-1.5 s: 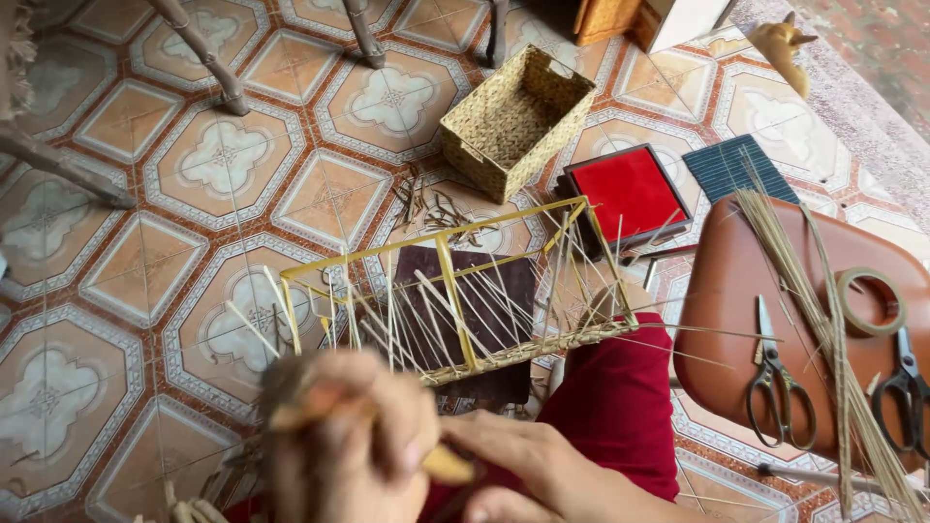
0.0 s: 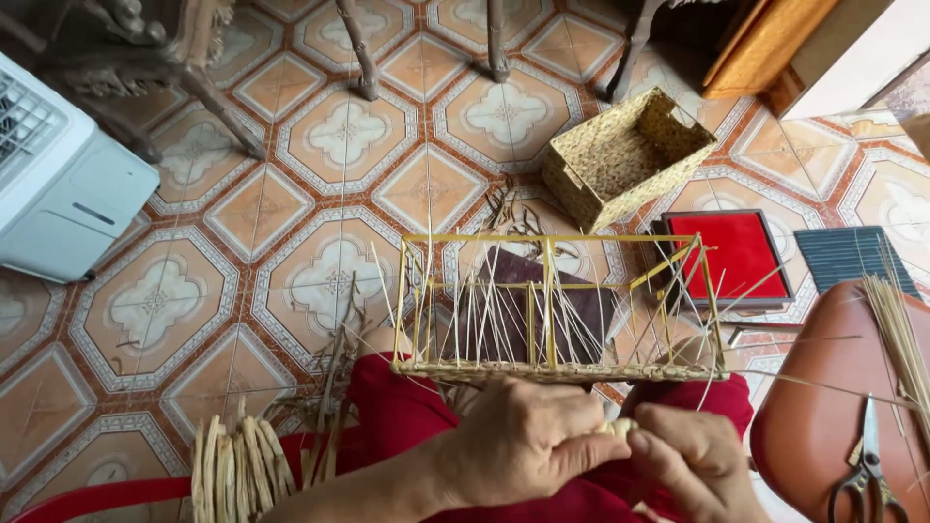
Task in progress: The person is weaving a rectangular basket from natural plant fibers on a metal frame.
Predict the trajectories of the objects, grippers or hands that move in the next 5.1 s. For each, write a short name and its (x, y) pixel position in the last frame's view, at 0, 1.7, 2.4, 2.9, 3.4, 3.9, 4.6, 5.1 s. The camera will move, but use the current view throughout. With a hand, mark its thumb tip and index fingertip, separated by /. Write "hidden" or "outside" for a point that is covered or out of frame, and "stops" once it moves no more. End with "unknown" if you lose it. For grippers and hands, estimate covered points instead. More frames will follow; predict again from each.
yellow metal basket frame with partial weaving: (555, 308) (555, 308) (521, 305) (524, 311) (527, 312) (522, 308) (529, 311) (537, 309)
dried plant fiber strand: (618, 430) (539, 388) (413, 366) (412, 357) (441, 374) (451, 375) (447, 383) (480, 400)
left hand: (626, 460)/(587, 441) (357, 345)/(364, 334) (383, 350)/(405, 342) (380, 349)/(398, 344) (386, 354)/(397, 354) (341, 368)/(349, 370) (350, 358)/(369, 361) (451, 390)/(439, 360)
right hand: (639, 445)/(646, 463) (580, 436)/(569, 393) (426, 388)/(415, 360) (414, 367)/(414, 356) (416, 362)/(406, 354) (427, 380)/(418, 358) (419, 391)/(422, 378) (479, 410)/(480, 367)

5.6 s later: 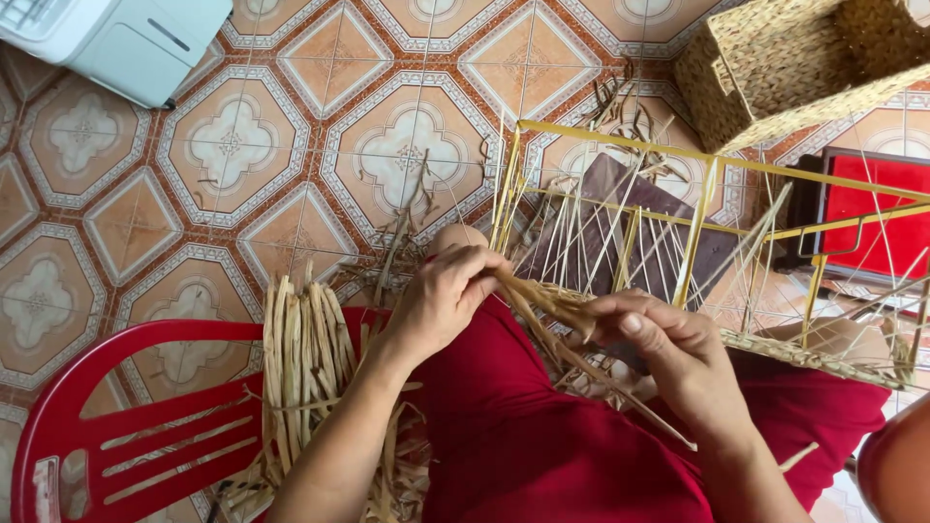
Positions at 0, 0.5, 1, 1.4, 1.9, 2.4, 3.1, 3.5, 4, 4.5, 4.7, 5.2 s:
yellow metal basket frame with partial weaving: (700, 254) (706, 260) (715, 255) (712, 252) (712, 239) (724, 248) (708, 228) (690, 233) (697, 234) (720, 252) (738, 264) (745, 274)
dried plant fiber strand: (574, 356) (531, 326) (580, 358) (577, 362) (695, 331) (709, 389) (720, 385) (625, 362) (631, 414) (638, 431) (647, 442) (648, 460)
brown padded chair: (899, 465) (899, 465) (899, 465) (899, 465) (899, 465) (899, 465) (899, 465) (899, 465) (899, 465) outside outside outside
left hand: (499, 281)/(501, 266) (490, 265)/(492, 263) (525, 283)/(537, 276) (512, 265)/(515, 264) (509, 266)/(510, 256) (517, 268)/(524, 266) (524, 270)/(536, 267) (520, 259)/(528, 267) (517, 250)/(523, 252) (534, 259)/(538, 259) (546, 261)/(549, 262) (550, 259)/(552, 261)
right hand: (617, 320)/(593, 305) (537, 300)/(524, 271) (608, 326)/(598, 305) (615, 400)/(617, 371) (564, 329)/(552, 291) (586, 289)/(578, 295) (599, 336)/(612, 308) (626, 374)/(630, 375) outside outside outside outside

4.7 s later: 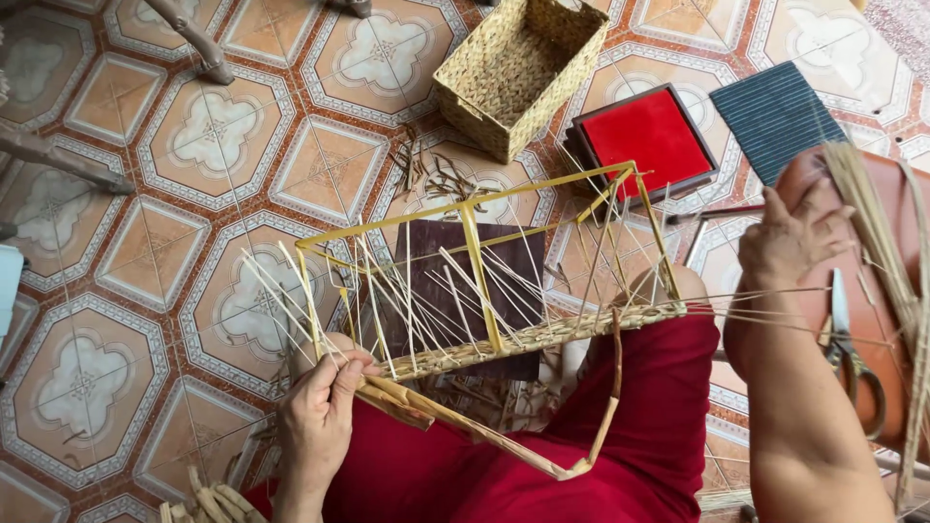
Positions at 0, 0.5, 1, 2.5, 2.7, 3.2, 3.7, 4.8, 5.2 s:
yellow metal basket frame with partial weaving: (484, 279) (494, 283) (525, 282) (572, 299) (571, 293) (586, 301) (577, 303) (599, 294) (591, 297)
dried plant fiber strand: (523, 455) (532, 470) (548, 468) (569, 483) (579, 448) (575, 399) (610, 460) (521, 419) (506, 411)
brown padded chair: (865, 298) (891, 317) (858, 386) (746, 449) stops
left hand: (356, 362)/(363, 359) (359, 358)/(366, 356) (385, 338)/(389, 336) (427, 321)/(431, 319) (431, 322)/(434, 318) (460, 343)/(448, 318) (450, 358)/(453, 345) (476, 342)/(483, 331) (484, 353)/(481, 338)
right hand: (757, 227)/(758, 194) (860, 270)/(869, 235) (814, 379)/(811, 374) (581, 430)/(577, 399) outside/(585, 418) (584, 452)/(559, 428) (488, 381)/(484, 362) (504, 350)/(515, 336) (490, 371)/(512, 356)

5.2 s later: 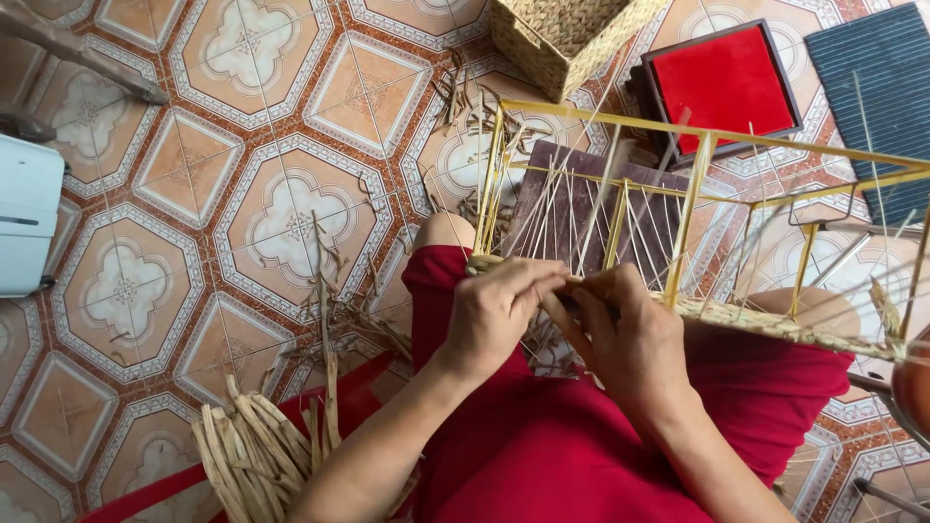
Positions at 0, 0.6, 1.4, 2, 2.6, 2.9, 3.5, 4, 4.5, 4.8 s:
yellow metal basket frame with partial weaving: (697, 230) (667, 217) (663, 210) (672, 216) (627, 218) (625, 212) (686, 227) (697, 230) stops
dried plant fiber strand: (578, 343) (594, 358) (595, 357) (598, 364) (593, 364) (590, 356) (572, 333) (617, 389) stops
dried plant fiber strand: hidden hidden hidden hidden (366, 359) (367, 342) (499, 289) (588, 319) (701, 358) (784, 387)
left hand: (561, 281)/(560, 265) (349, 288)/(353, 276) (397, 404)/(370, 379) (397, 327)/(391, 322) (352, 271)/(357, 267) (384, 338)/(360, 335) (415, 313)/(418, 292) (551, 293)/(545, 268) (559, 270)/(548, 261) (543, 292)/(538, 285)
right hand: (564, 301)/(592, 288) (584, 295)/(592, 286) (584, 294)/(589, 287) (589, 300)/(594, 293) (598, 302)/(597, 293) (598, 297)/(594, 286) (599, 349)/(601, 299) unknown

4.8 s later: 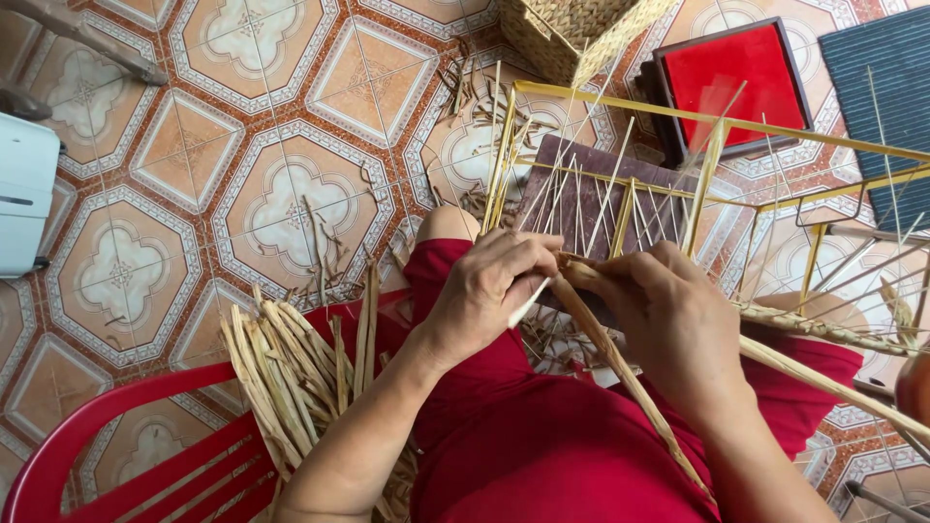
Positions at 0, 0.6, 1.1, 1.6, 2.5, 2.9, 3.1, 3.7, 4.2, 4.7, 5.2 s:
yellow metal basket frame with partial weaving: (703, 218) (702, 218) (704, 229) (708, 235) (704, 236) (701, 237) (699, 231) (709, 220) (703, 228) (701, 237) (699, 237)
dried plant fiber strand: (622, 370) (638, 404) (623, 296) (742, 268) (746, 295) (765, 282) (763, 336) (757, 336) (762, 317) (763, 346) (773, 438)
dried plant fiber strand: (785, 366) (778, 347) (856, 386) (802, 431) (658, 369) (640, 364) (660, 386) (668, 399) (618, 308) (763, 281) (768, 313)
left hand: (549, 277)/(545, 269) (565, 267)/(557, 256) (571, 260)/(571, 246) (569, 267)/(564, 260) (582, 271)/(581, 269) (575, 271)/(585, 272) (580, 278)/(598, 269) (574, 278)/(563, 255) (589, 260)/(588, 253) (593, 277)/(581, 272) (585, 274)/(584, 266)
right hand: (597, 284)/(609, 268) (558, 290)/(584, 268) (653, 336)/(647, 316) (624, 304)/(615, 282) (685, 305)/(661, 268) (700, 310)/(714, 244) (769, 352)/(776, 335) (746, 357)/(714, 355) (607, 321)/(607, 288) (639, 332)/(630, 306) (624, 302)/(620, 286)

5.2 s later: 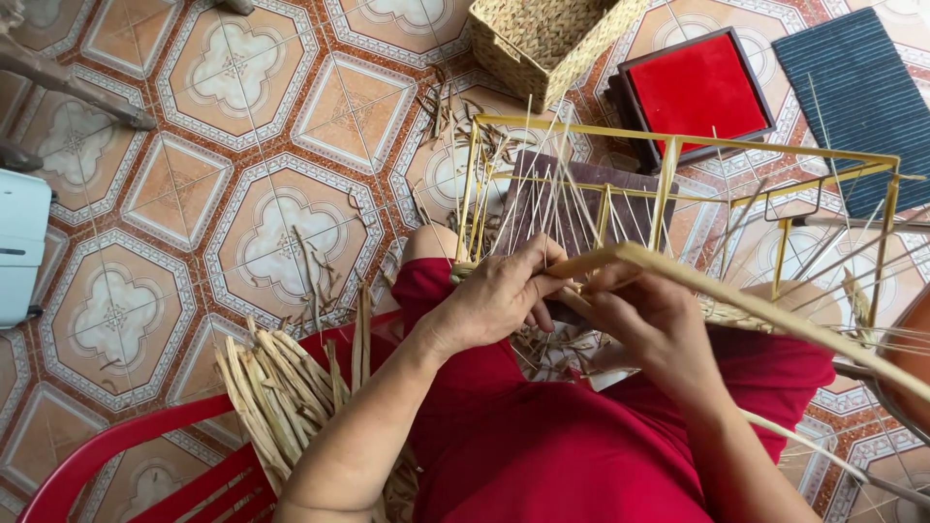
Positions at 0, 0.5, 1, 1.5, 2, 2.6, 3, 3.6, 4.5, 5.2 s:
dried plant fiber strand: (756, 418) (639, 377) (645, 384) (660, 366) (743, 253) (767, 262) (770, 380) (758, 344) (658, 327) (672, 346)
dried plant fiber strand: (734, 298) (739, 311) (744, 349) (748, 357) (615, 310) (646, 379) (646, 368) (669, 345) (696, 319) (778, 281)
left hand: (561, 277)/(560, 270) (577, 275)/(576, 273) (570, 279)/(574, 251) (584, 267)/(585, 256) (589, 282)/(581, 277) (610, 276)/(607, 280) (591, 289)/(586, 260) (610, 273)/(611, 261) (612, 277)/(609, 275) (605, 267)/(608, 262)
right hand: (602, 301)/(597, 286) (673, 309)/(677, 265) (806, 355)/(770, 355) (692, 417)/(684, 384) (627, 332)/(621, 302) (632, 304)/(644, 261) (669, 300)/(674, 296) (671, 390)/(674, 363) (666, 295)/(675, 288) (689, 266)/(680, 257)

